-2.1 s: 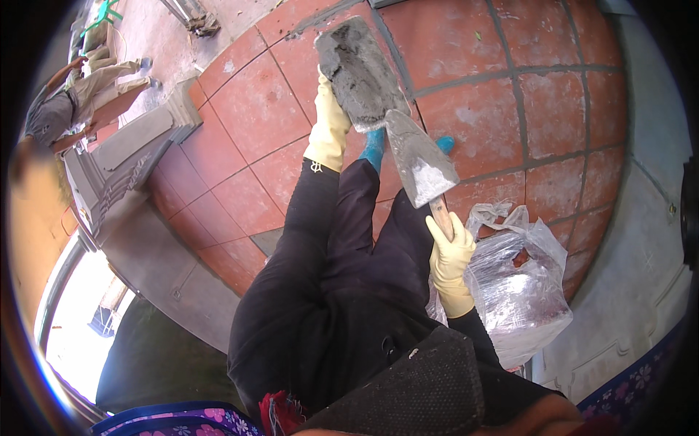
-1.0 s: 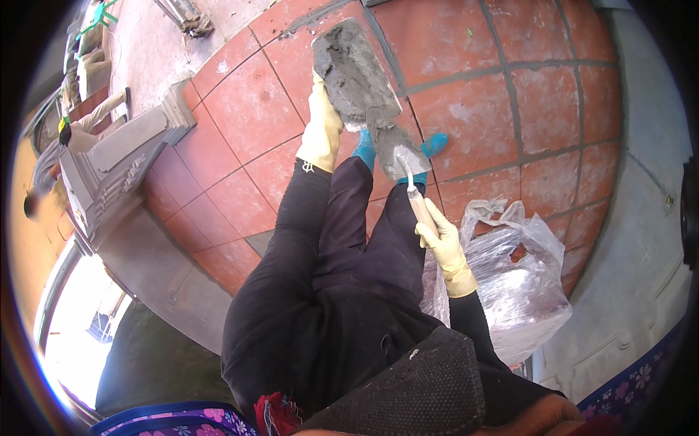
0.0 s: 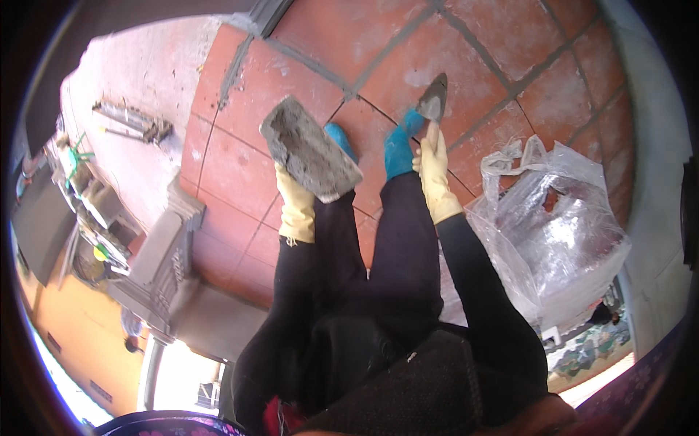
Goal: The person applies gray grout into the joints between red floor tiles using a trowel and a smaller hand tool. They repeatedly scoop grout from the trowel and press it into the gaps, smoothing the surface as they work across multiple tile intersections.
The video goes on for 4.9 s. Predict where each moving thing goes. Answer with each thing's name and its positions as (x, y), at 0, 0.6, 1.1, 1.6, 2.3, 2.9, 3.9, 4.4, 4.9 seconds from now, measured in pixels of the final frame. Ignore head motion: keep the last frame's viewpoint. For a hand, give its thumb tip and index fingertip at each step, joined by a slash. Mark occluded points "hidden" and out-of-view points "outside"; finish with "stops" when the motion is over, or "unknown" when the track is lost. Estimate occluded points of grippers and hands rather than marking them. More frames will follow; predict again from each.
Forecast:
rectangular float loaded with gray grout: (310, 149) (316, 133) (314, 125) (317, 128) (315, 130) (312, 127) (273, 106) (269, 123) (251, 157)
small pointed trowel with wooden handle: (434, 105) hidden hidden hidden (405, 66) (395, 69) (372, 87) (365, 99) (351, 109)
left hand: (314, 159)/(290, 141) (290, 128)/(303, 119) (288, 126)/(300, 117) (291, 125)/(303, 115) (292, 128)/(300, 119) (289, 128)/(296, 117) (256, 107)/(263, 95) (259, 125)/(259, 113) (234, 151)/(244, 140)
right hand: (423, 141)/(433, 128) (427, 44)/(434, 38) (416, 47)/(426, 43) (409, 53)/(426, 49) (395, 71)/(413, 64) (380, 85)/(398, 80) (351, 109)/(371, 107) (345, 121)/(365, 118) (334, 128)/(351, 124)

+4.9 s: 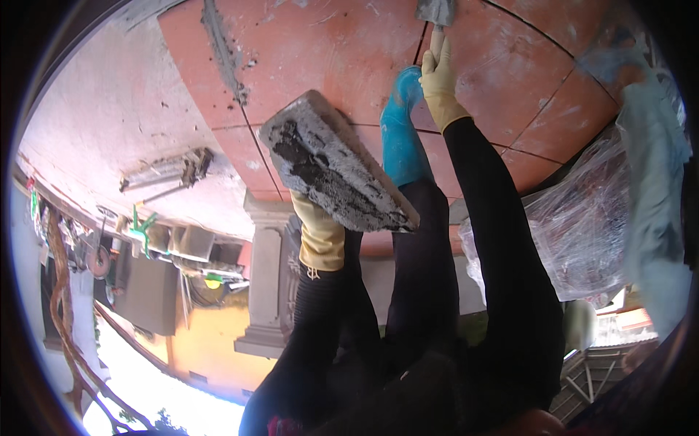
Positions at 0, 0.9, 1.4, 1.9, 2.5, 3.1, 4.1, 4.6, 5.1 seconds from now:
rectangular float loaded with gray grout: (334, 166) (303, 183) (307, 236) (344, 316) (403, 331) (406, 296) (330, 149) (318, 113) (329, 99)
small pointed trowel with wooden handle: (437, 14) (434, 57) (445, 177) (521, 222) (583, 196) (640, 193) (482, 5) (469, 24) (447, 38)
left hand: (300, 172)/(306, 142) (285, 192)/(282, 165) (286, 251)/(278, 219) (289, 345)/(302, 326) (373, 358)/(363, 345) (359, 335)/(357, 291) (338, 149)/(322, 144) (305, 132)/(299, 114) (305, 128)/(306, 102)
right hand: (427, 50)/(447, 36) (424, 105)/(439, 86) (436, 205)/(440, 190) (507, 230)/(496, 233) (556, 218)/(555, 216) (599, 225)/(607, 208) (496, 51)/(492, 46) (493, 66)/(494, 56) (464, 79)/(467, 69)

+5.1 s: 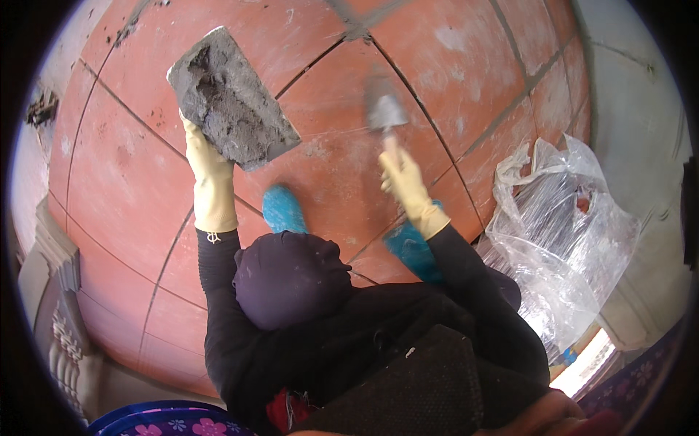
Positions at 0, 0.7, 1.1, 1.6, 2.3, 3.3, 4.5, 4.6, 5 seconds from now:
rectangular float loaded with gray grout: (232, 99) (241, 99) (236, 100) (236, 98) (249, 94) (235, 97) (254, 111) (251, 109) (262, 104)
small pointed trowel with wooden handle: (386, 110) (448, 113) (446, 117) (443, 116) (423, 156) (254, 124) (305, 86) (301, 85) (312, 88)
left hand: (180, 109)/(200, 91) (190, 110)/(211, 95) (183, 110)/(204, 92) (185, 109)/(203, 93) (201, 111)/(225, 95) (192, 121)/(215, 101) (203, 108)/(230, 108) (205, 108)/(233, 110) (215, 104)/(230, 96)
right hand: (383, 157)/(383, 154) (430, 153)/(435, 146) (451, 160)/(460, 144) (457, 161)/(464, 142) (387, 179)/(394, 164) (292, 191)/(295, 168) (348, 122)/(339, 93) (344, 124)/(336, 95) (329, 140)/(331, 107)

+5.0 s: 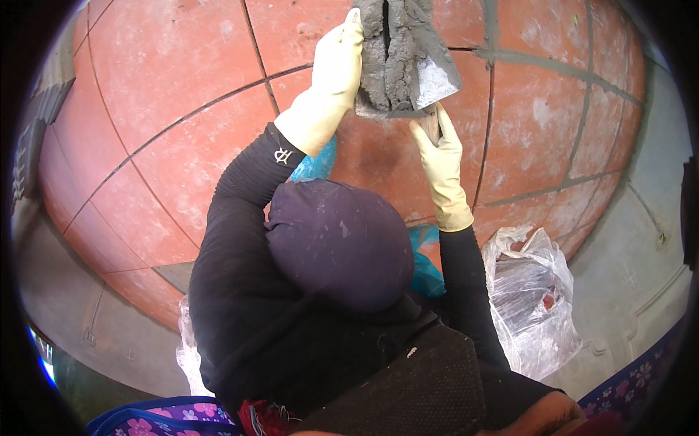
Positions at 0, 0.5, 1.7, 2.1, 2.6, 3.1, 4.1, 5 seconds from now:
rectangular float loaded with gray grout: (391, 52) (390, 55) (376, 42) (380, 47) (384, 57) (395, 62) (379, 60) (369, 59)
small pointed trowel with wooden handle: (430, 72) (459, 80) (433, 71) (428, 72) (437, 76) (423, 78) (504, 117) (495, 99)
left hand: (354, 17)/(361, 21) (352, 33)/(348, 20) (330, 13)/(344, 42) (335, 17)/(348, 45) (349, 15)/(368, 31) (365, 26)/(379, 39) (346, 24)/(364, 31) (337, 25)/(352, 28)
right hand: (413, 125)/(433, 99) (436, 129)/(459, 110) (447, 135)/(463, 108) (447, 135)/(467, 109) (440, 135)/(456, 109) (409, 135)/(419, 107) (498, 157)/(508, 140) (512, 138)/(519, 122)

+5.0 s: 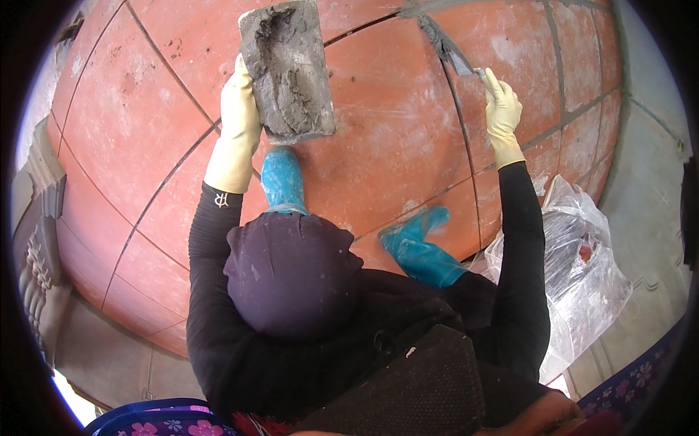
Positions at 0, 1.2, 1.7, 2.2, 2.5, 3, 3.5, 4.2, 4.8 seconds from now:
small pointed trowel with wooden handle: (452, 54) (455, 70) (457, 80) (457, 84) (445, 61) (448, 51) stops
left hand: (239, 57)/(262, 50) (234, 56)/(256, 46) stops
right hand: (487, 88)/(486, 69) (486, 107)/(487, 88) (488, 118)/(489, 99) (484, 122)/(485, 104) (479, 96)/(477, 78) (479, 89)/(480, 70) stops

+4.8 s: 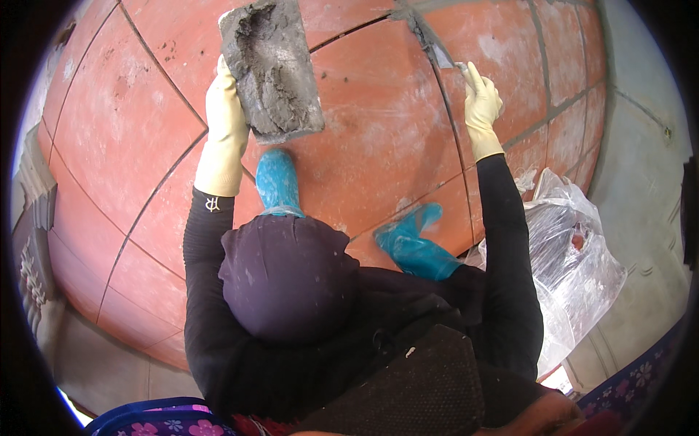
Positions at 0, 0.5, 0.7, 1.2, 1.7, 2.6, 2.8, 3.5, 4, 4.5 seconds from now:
rectangular float loaded with gray grout: (272, 71) (271, 72) (272, 73) (272, 72) (275, 71) (267, 20) (243, 13) (212, 141) (197, 182) (242, 143)
small pointed trowel with wooden handle: (437, 49) (430, 50) (436, 44) (442, 43) (441, 50) (429, 57) (417, 52) (420, 50) (425, 46) (421, 58)
left hand: (221, 58)/(243, 47) (221, 60)/(238, 48) (222, 58)/(241, 49) (222, 59)/(240, 47) (224, 57)/(243, 45) outside outside (182, 171)/(178, 118) (168, 219)/(156, 165) (194, 162)/(186, 106)
right hand: (466, 81)/(471, 64) (466, 81)/(462, 62) (465, 70)/(471, 57) (469, 79)/(473, 64) (472, 83)/(476, 66) (455, 90)/(457, 70) (443, 79)/(444, 60) (443, 79)/(442, 57) (455, 77)/(447, 50) (440, 85)/(436, 69)

